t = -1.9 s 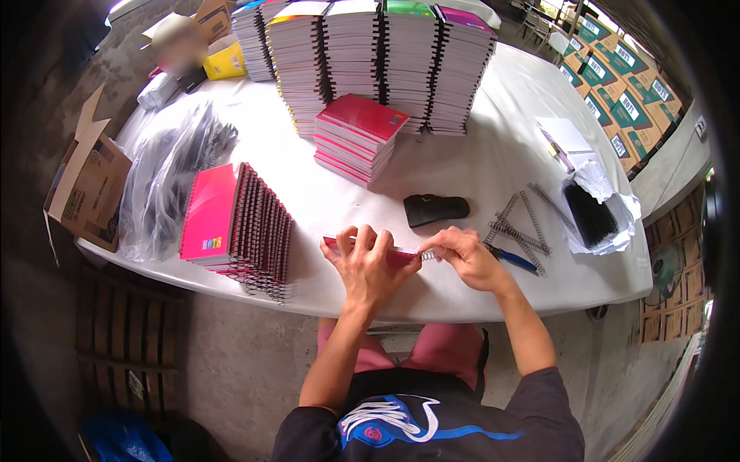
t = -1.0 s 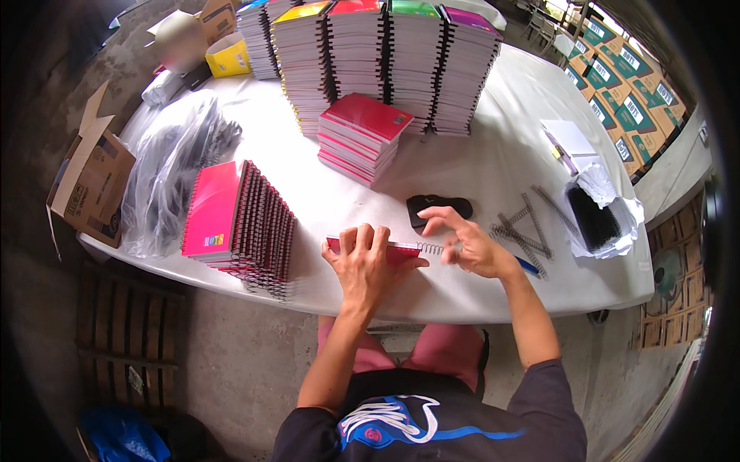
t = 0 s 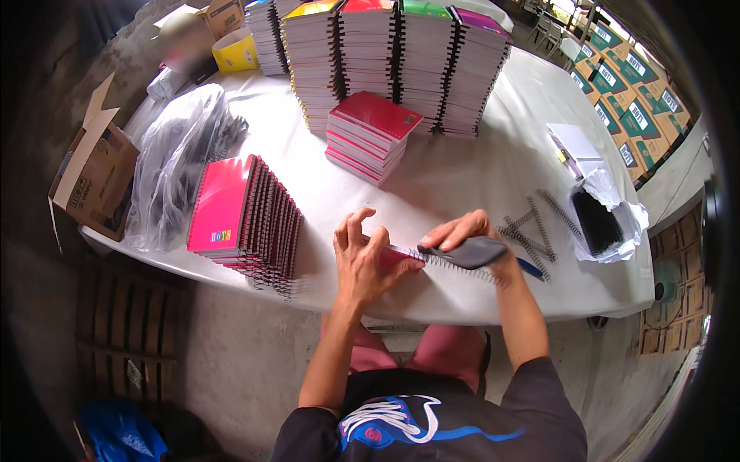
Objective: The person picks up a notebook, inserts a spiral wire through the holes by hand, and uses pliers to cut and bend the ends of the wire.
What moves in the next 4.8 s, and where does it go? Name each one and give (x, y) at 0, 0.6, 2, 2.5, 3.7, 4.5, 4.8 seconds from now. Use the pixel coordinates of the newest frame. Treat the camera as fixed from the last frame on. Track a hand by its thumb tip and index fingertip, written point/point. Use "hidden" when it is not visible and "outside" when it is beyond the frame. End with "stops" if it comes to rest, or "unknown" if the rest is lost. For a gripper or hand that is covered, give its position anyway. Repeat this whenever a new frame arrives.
red notebook: (388, 258) (384, 258) (408, 250) (411, 239) (394, 245) (219, 228) (220, 200)
black rubber pad: (468, 252) (424, 251) (385, 233) stops
blue-handled pliers: (525, 267) (525, 267) (506, 268) (428, 275) (480, 279) stops
spiral binding wire: (456, 267) (439, 270) (413, 242) (416, 228) (403, 214) (292, 205) (246, 202)
left hand: (416, 264)/(383, 243) (406, 265)/(374, 233) (381, 248)/(338, 213) (391, 249)/(322, 219) (328, 265)/(276, 239) (196, 250)/(187, 226) (204, 241)/(194, 222)
right hand: (445, 252)/(428, 240) (427, 248)/(408, 232) (498, 278)/(511, 256) (418, 298)/(417, 268) (422, 249)/(431, 213) (194, 213)/(151, 207) (361, 89)/(352, 63)

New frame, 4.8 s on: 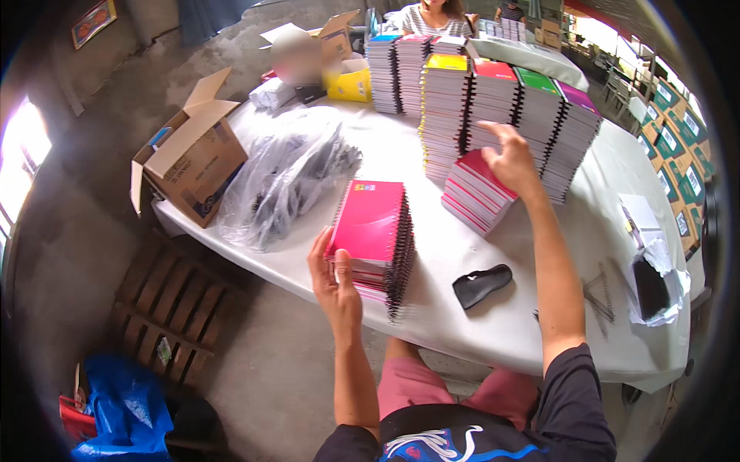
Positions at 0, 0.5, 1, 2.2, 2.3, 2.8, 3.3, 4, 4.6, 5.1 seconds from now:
red notebook: (483, 171) (498, 168) (443, 259) (484, 307) (482, 307) (479, 308) (484, 307) (490, 311) stops
black rubber pad: (481, 285) (481, 285) (481, 285) (481, 285) (481, 285) (481, 285) (481, 285) (544, 244) (520, 325) (505, 300)
spiral binding wire: hidden hidden hidden (610, 279) (604, 279) (542, 306) (538, 314) (545, 321) (551, 334) (519, 319)
left hand: (338, 251)/(327, 231) (430, 311)/(389, 274) (422, 276)/(425, 256) (518, 317)/(502, 302) (516, 316)/(500, 302) (515, 318)/(496, 303) (517, 320)/(500, 287) (517, 321)/(494, 301) (511, 323)/(489, 302) (505, 321)/(475, 286)
right hand: (487, 148)/(481, 123) (505, 176)/(525, 164) (463, 280)/(476, 260) (611, 263)/(618, 244) (604, 272)/(606, 243) (536, 308)/(534, 296) (535, 307)/(527, 293) (548, 254)/(546, 239) (530, 311)/(520, 304) (523, 304)/(513, 299)

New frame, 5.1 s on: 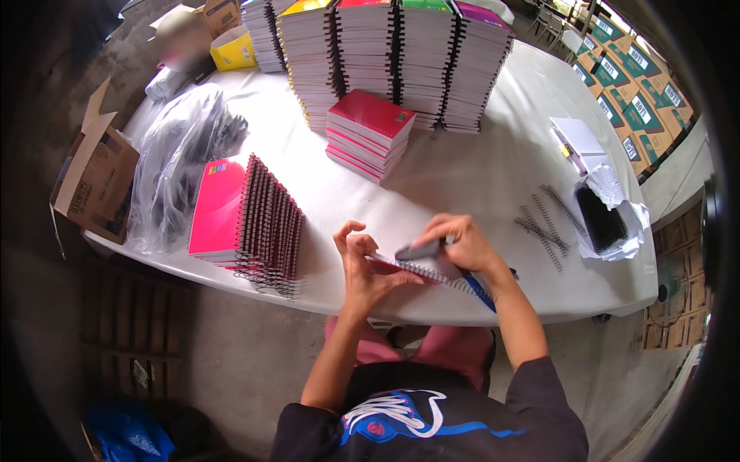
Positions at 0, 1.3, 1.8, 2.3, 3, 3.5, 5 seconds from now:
red notebook: (399, 270) (419, 252) (410, 248) (400, 236) (286, 196) (224, 208) (217, 203)
red notebook: (371, 113) (371, 113) (371, 113) (371, 113) (371, 113) (371, 113) (381, 263)
black rubber pad: (422, 249) (405, 214) stops
blue-handled pliers: (479, 289) (501, 266) (431, 285) (461, 272) (496, 285) stops
spiral binding wire: (434, 275) (431, 243) (419, 234) (397, 229) (251, 174) (192, 206) (243, 201)
left hand: (419, 278)/(373, 245) (398, 255)/(383, 251) (408, 265)/(384, 267) (389, 252)/(363, 254) (193, 304)/(165, 286) (206, 249)/(193, 231) (421, 265)/(393, 259)
right hand: (437, 257)/(421, 253) (489, 286)/(497, 260) (426, 307)/(422, 276) (458, 287)/(459, 259) (317, 149)/(318, 123) (251, 166)/(253, 144) (528, 214)/(522, 198)

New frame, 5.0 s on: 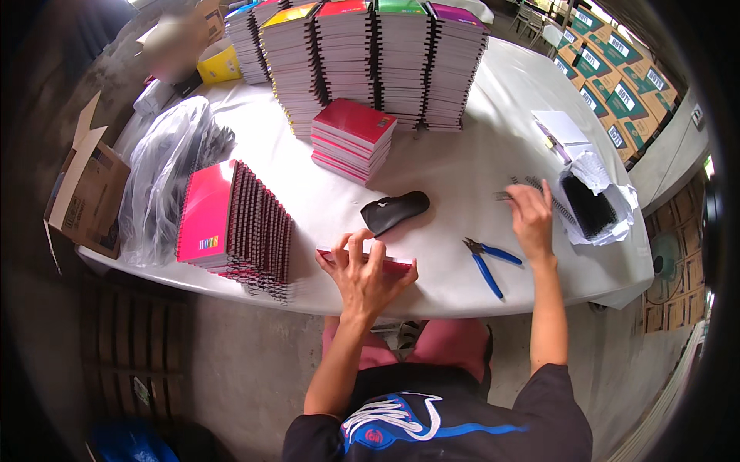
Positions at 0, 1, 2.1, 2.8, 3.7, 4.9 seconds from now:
red notebook: (370, 263) (375, 262) (378, 266) (368, 256) (390, 258) (380, 230)
black rubber pad: (394, 211) (394, 211) (452, 241) (413, 265) (399, 209) (399, 209)
blue-handled pliers: (488, 260) (488, 260) (488, 260) (488, 260) (488, 260) (413, 276)
spiral binding wire: (515, 194) (438, 262) (451, 265) (455, 265) (407, 246) (380, 227)
left hand: (409, 261)/(381, 257) (411, 266)/(382, 249) (406, 268)/(369, 251) (404, 267)/(348, 238) (369, 247)/(345, 243) (369, 248)/(309, 235)
right hand: (511, 203)/(504, 188) (421, 259)/(408, 254) (441, 246)/(436, 235) (416, 251)/(396, 241) (440, 220)/(429, 189) (417, 291)/(405, 265)

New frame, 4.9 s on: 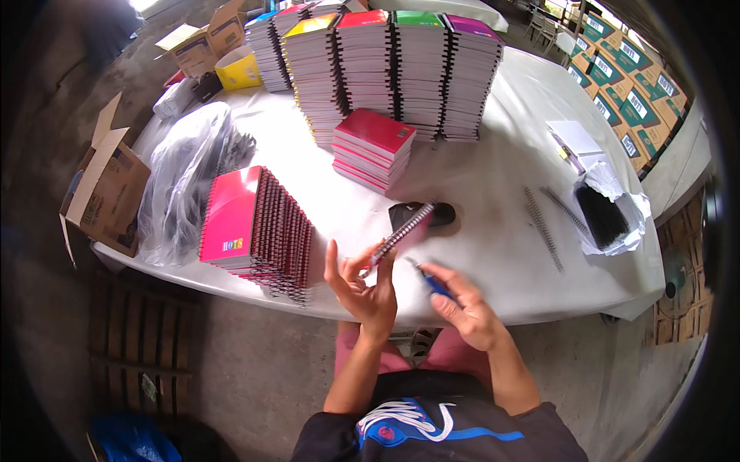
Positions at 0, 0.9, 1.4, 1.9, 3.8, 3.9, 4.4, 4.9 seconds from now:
red notebook: (402, 237) (249, 141) (233, 226) (230, 213) stops
red notebook: (375, 131) (375, 131) (375, 131) (382, 129) (384, 270) (387, 267) stops
blue-handled pliers: (432, 282) (508, 267) stops
spiral binding wire: (399, 234) (226, 139) (200, 223) (257, 208) stops
spiral binding wire: (536, 217) (536, 217) (536, 217) hidden (533, 208) (531, 201) (448, 253) (442, 263)
left hand: (390, 254)/(333, 239) (194, 273)/(168, 258) (231, 253)/(196, 236) (233, 252)/(217, 238) (403, 276)/(387, 261) (418, 272)/(390, 257) (421, 268)/(396, 257) (423, 271)/(398, 256)
right hand: (436, 297)/(425, 272) (263, 86)/(255, 70) (190, 228)/(158, 196) (387, 131)/(406, 127) (536, 225)/(538, 209) (540, 221)/(536, 203) (444, 253)/(434, 243) (434, 256)/(422, 260)

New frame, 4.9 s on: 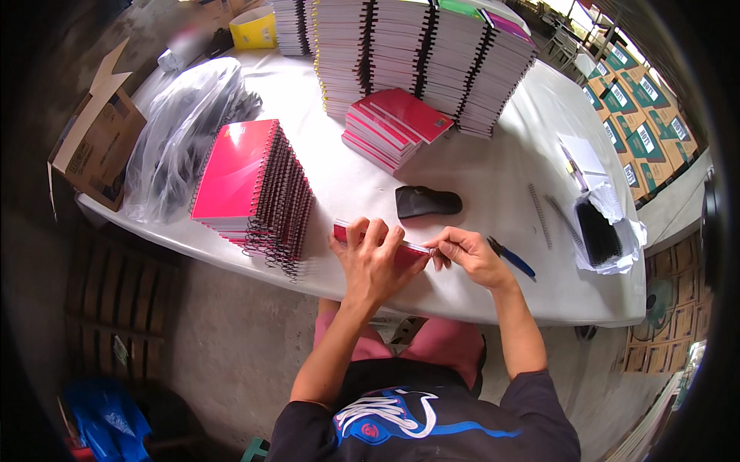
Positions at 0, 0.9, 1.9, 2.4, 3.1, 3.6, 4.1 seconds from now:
red notebook: (387, 246) (397, 248) (397, 249) (399, 251) (379, 246) (403, 265) (406, 258)
black rubber pad: (428, 202) (428, 202) (424, 208) (430, 236) (406, 230) (441, 250) (412, 213)
spiral binding wire: (442, 253) (439, 252) (450, 270) (445, 261) (408, 263) (424, 266) (415, 249)
left hand: (422, 258)/(399, 240) (422, 256)/(393, 236) (421, 256)/(385, 240) (421, 258)/(388, 236) (408, 273)/(357, 222) (413, 278)/(360, 230) (395, 248)/(361, 229)
right hand: (437, 245)/(424, 247) (433, 252)/(433, 242) (440, 214)/(435, 197) (444, 243)/(439, 234) (435, 232)/(419, 224) (424, 252)/(421, 243) (450, 219)/(433, 200)

